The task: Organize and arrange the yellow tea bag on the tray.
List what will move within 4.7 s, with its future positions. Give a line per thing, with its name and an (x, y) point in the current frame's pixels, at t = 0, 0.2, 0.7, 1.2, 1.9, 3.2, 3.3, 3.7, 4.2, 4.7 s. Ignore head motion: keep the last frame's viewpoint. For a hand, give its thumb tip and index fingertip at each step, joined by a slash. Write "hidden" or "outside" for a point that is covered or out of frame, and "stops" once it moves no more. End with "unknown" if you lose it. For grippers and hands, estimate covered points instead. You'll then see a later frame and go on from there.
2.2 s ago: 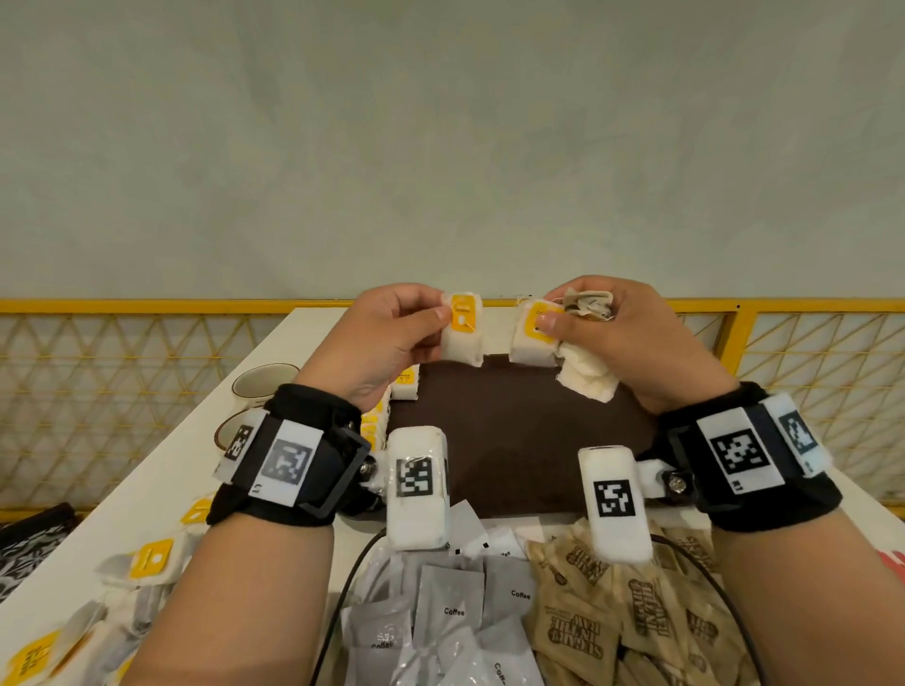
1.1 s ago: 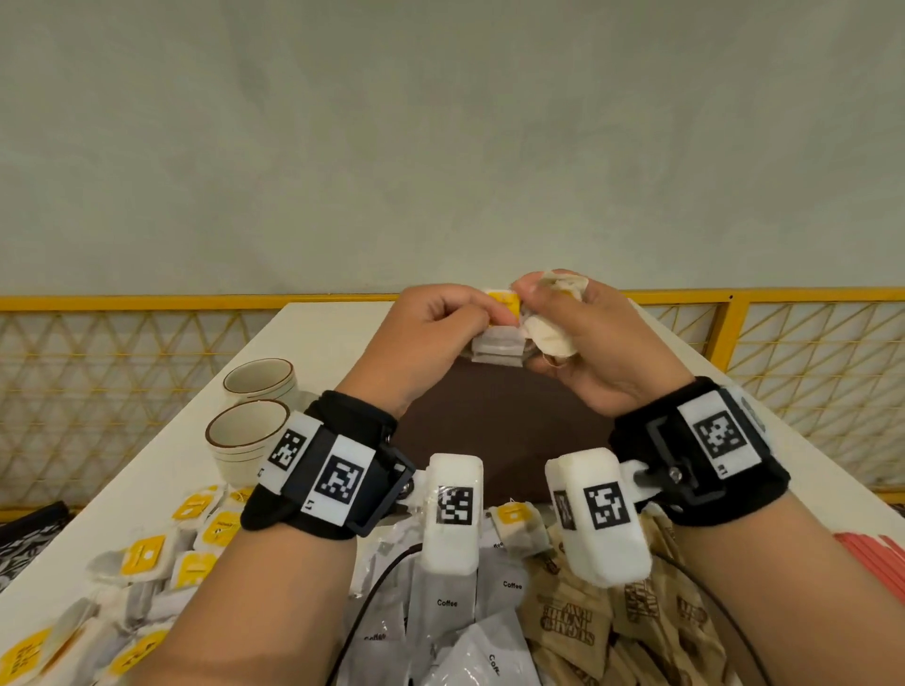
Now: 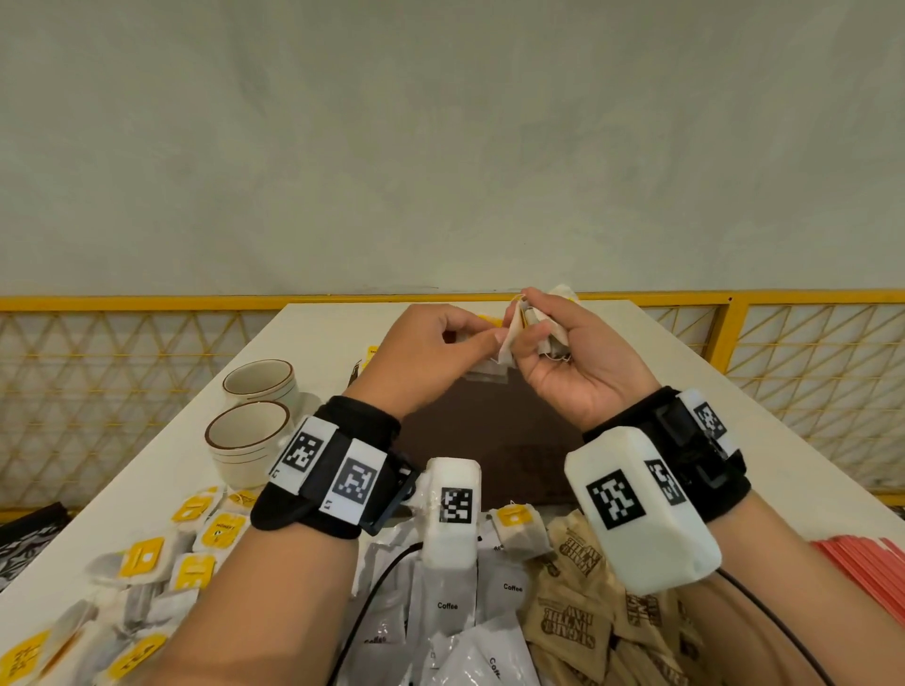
stack of yellow-tag tea bags: (488, 354) (488, 364) (481, 329) (464, 324) (484, 340) (460, 330) (453, 326) (452, 338) (464, 344) (464, 325)
crumpled bunch of tea bags: (544, 320) (545, 320) (589, 307) (589, 297) (551, 302) (581, 296) (591, 281) (545, 309) (524, 327) (565, 299)
left hand: (508, 327)/(509, 345) (509, 326)/(510, 347) (478, 320)/(477, 329) (460, 314)/(470, 261) (478, 313)/(473, 278) (475, 298)/(481, 303) (466, 295)/(472, 297) (484, 304)/(483, 309) (475, 294)/(485, 312) (465, 309)/(484, 294)
right hand: (522, 287)/(521, 294) (522, 289)/(522, 294) (534, 295)/(557, 290) (526, 309)/(546, 301) (498, 308)/(499, 291) (529, 286)/(552, 284) (530, 287)/(541, 271) (494, 328)/(498, 312) (474, 337)/(474, 330) (522, 299)/(530, 298)

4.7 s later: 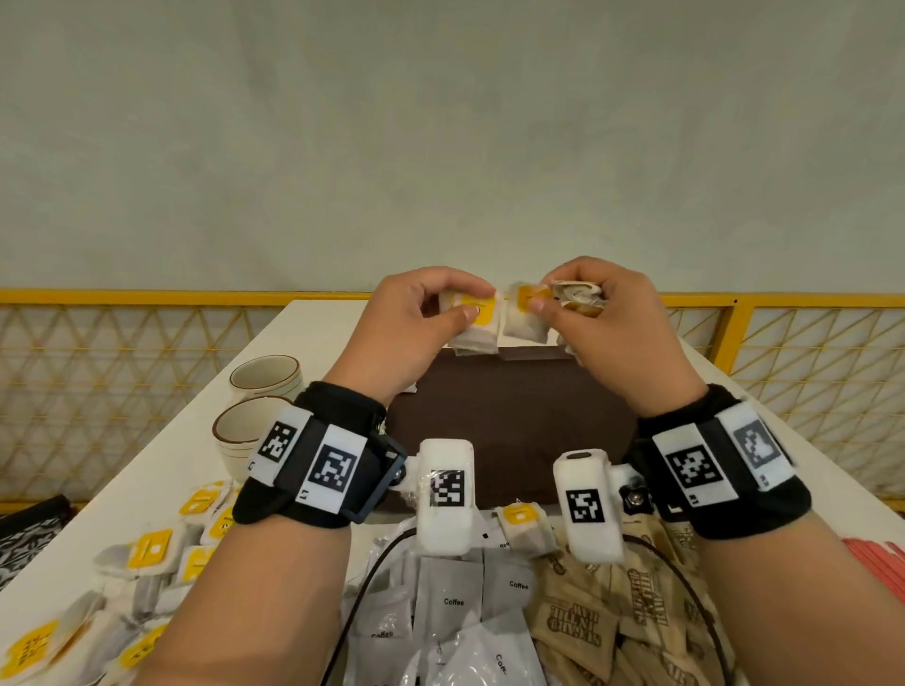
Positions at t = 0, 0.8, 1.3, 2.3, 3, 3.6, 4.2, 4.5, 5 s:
stack of yellow-tag tea bags: (474, 322) (500, 338) (515, 352) (502, 336) (471, 315) (491, 329) (491, 335) (494, 339) (487, 324)
crumpled bunch of tea bags: (575, 298) (564, 304) (561, 316) (562, 308) (565, 299) (562, 304) (560, 306) (554, 312) (559, 306)
left hand: (475, 307)/(494, 292) (482, 311)/(504, 304) (544, 322)/(540, 353) (510, 316)/(502, 323) (473, 296)/(466, 308) (480, 310)/(496, 315) (488, 307)/(503, 306) (509, 315)/(507, 311) (485, 300)/(489, 304)
right hand: (532, 298)/(541, 296) (509, 327)/(533, 300) (536, 283)/(532, 287) (552, 269)/(534, 291) (509, 303)/(519, 303) (525, 297)/(536, 302) (518, 307)/(529, 316) (513, 314)/(519, 319) (514, 312)/(513, 293)

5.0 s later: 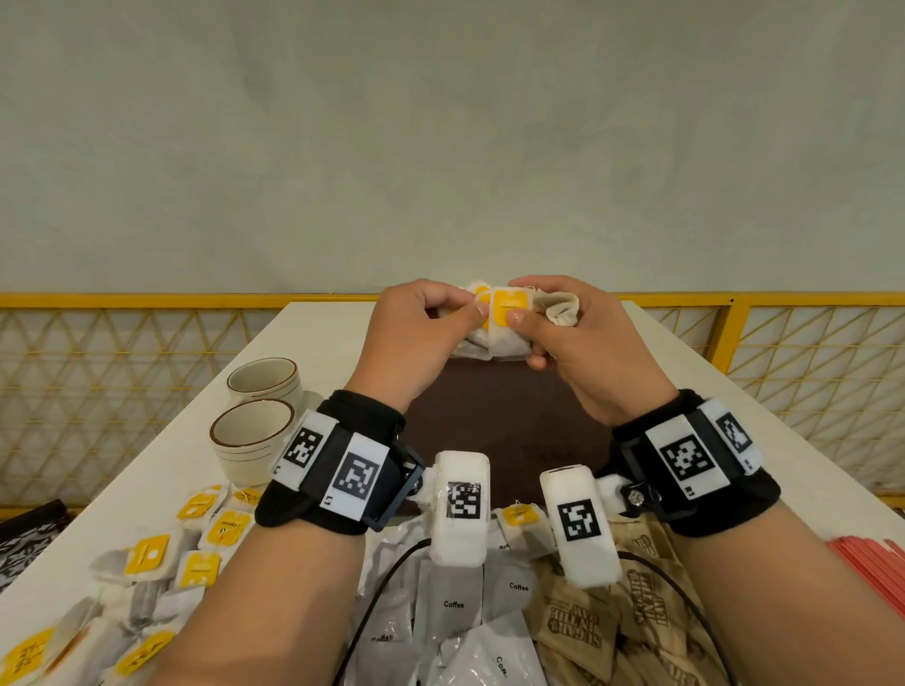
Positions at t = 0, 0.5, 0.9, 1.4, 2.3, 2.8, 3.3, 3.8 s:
stack of yellow-tag tea bags: (485, 325) (475, 322) (493, 336) (508, 361) (503, 370) (497, 336) (513, 337) (517, 346)
crumpled bunch of tea bags: (557, 307) (578, 300) (559, 307) (563, 304) hidden hidden hidden hidden
left hand: (483, 301)/(487, 305) (466, 311)/(459, 299) (477, 319)/(464, 300) (494, 325)/(512, 349) (499, 344)/(510, 358) (487, 318)/(497, 325) (497, 333)/(517, 324) (494, 324)/(530, 328)
right hand: (511, 313)/(511, 294) (528, 319)/(524, 307) (513, 316)/(524, 313) (517, 316)/(535, 309) (533, 363)/(503, 324) (525, 327)/(526, 307) (519, 311)/(535, 312) (518, 320)/(534, 296)

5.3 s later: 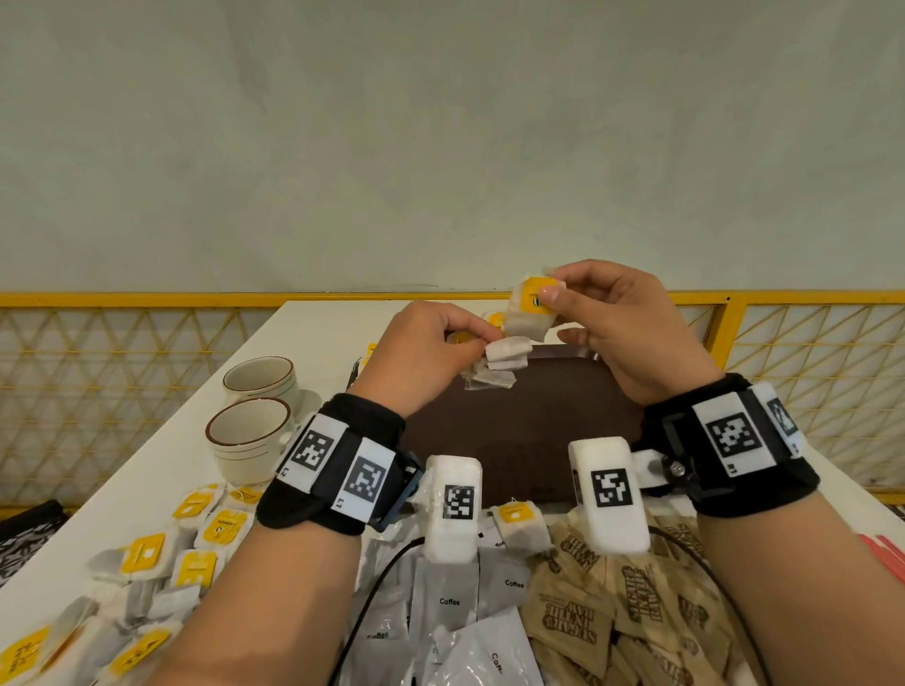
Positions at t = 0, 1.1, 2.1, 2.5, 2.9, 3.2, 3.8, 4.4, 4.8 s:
stack of yellow-tag tea bags: (498, 356) (420, 389) (390, 353) (388, 359) (384, 378) (379, 380) (377, 368) stops
white tea bag with yellow tag: (520, 525) (520, 525) (434, 385) (399, 395) (383, 409) (383, 409) (383, 409) hidden hidden
white tea bag with yellow tag: (532, 306) hidden (426, 468) (426, 468) (426, 468) (426, 468) (426, 470) (405, 431) (385, 425)
left hand: (485, 339)/(508, 339) (447, 331)/(470, 325) (396, 348)/(404, 347) (396, 370)/(406, 365) (388, 377)/(400, 370) (390, 365)/(407, 361) (394, 348)/(402, 339) (400, 416)/(402, 409) (379, 419)/(382, 408)
right hand: (536, 290)/(540, 281) (507, 489)/(525, 477) (448, 383)/(442, 373) (413, 398)/(409, 391) (435, 396)/(423, 390) (425, 405)/(423, 399) (410, 475)/(405, 443) (410, 428)/(409, 412) (429, 415)/(414, 429)

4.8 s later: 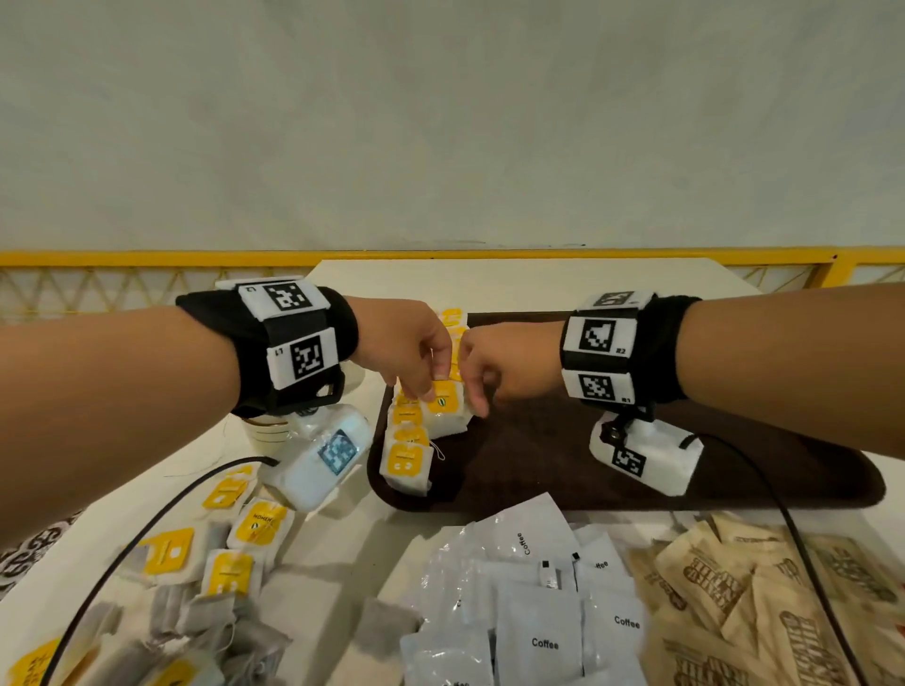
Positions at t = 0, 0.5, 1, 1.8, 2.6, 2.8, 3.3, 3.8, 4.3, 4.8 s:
stack of yellow-tag tea bags: (452, 339) (453, 344) (457, 350) (462, 344) (459, 361) stops
white tea bag with yellow tag: (445, 406) (442, 411) (451, 416) (456, 424) stops
left hand: (437, 398)/(440, 385) (437, 396)/(441, 388) (446, 410)/(449, 393) (431, 393)/(445, 383) (437, 326)/(444, 321) (444, 328)/(447, 322) (450, 318)/(452, 324) (441, 344)/(439, 335) (438, 328)/(431, 332) (427, 333)/(429, 328)
right hand: (494, 393)/(476, 409) (499, 377)/(455, 386) (487, 389)/(464, 380) (469, 354)/(470, 321) (486, 361)/(475, 348) (479, 357)/(473, 352) (471, 347)/(469, 341) (481, 355)/(468, 346) (466, 343)/(470, 343) (478, 344)/(474, 332)

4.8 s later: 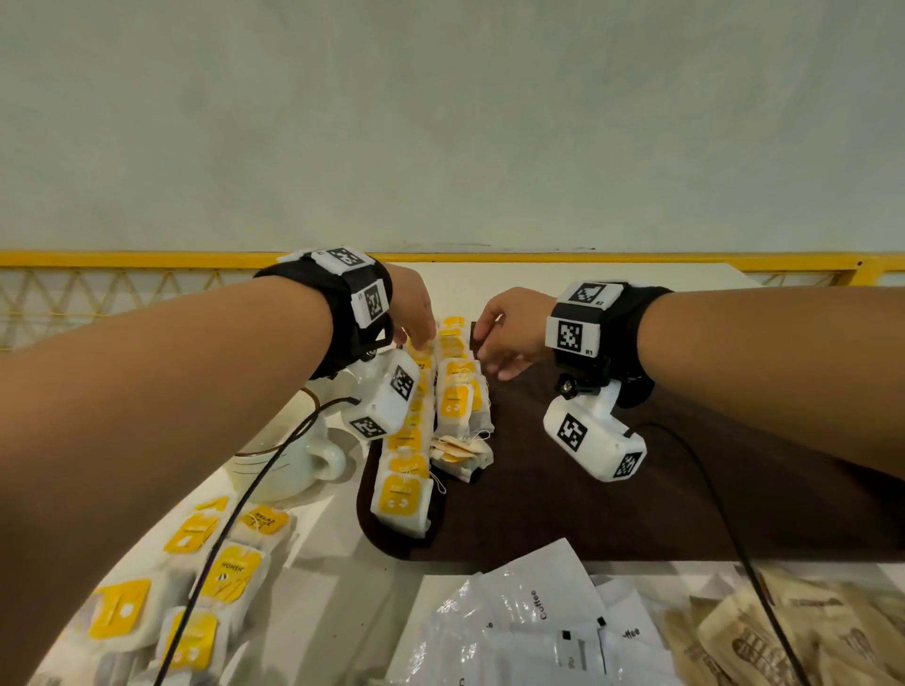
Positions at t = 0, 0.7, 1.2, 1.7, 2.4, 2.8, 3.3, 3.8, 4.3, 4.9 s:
left hand: (427, 345)/(429, 339) (449, 345)/(435, 349) (448, 370)/(443, 366) (441, 381)/(422, 371) (464, 403)/(465, 390) (450, 396)/(446, 388) (448, 390)/(450, 386) (465, 369)/(448, 371) (453, 417)/(443, 413) (445, 420)/(446, 418)
right hand: (483, 358)/(479, 345) (469, 360)/(482, 371) (478, 401)/(474, 381) (467, 411)/(478, 402) (496, 435)/(489, 412) (494, 460)/(488, 435) (448, 441)/(462, 438) (463, 425)/(468, 421) (480, 461)/(478, 413) (448, 430)/(462, 401)

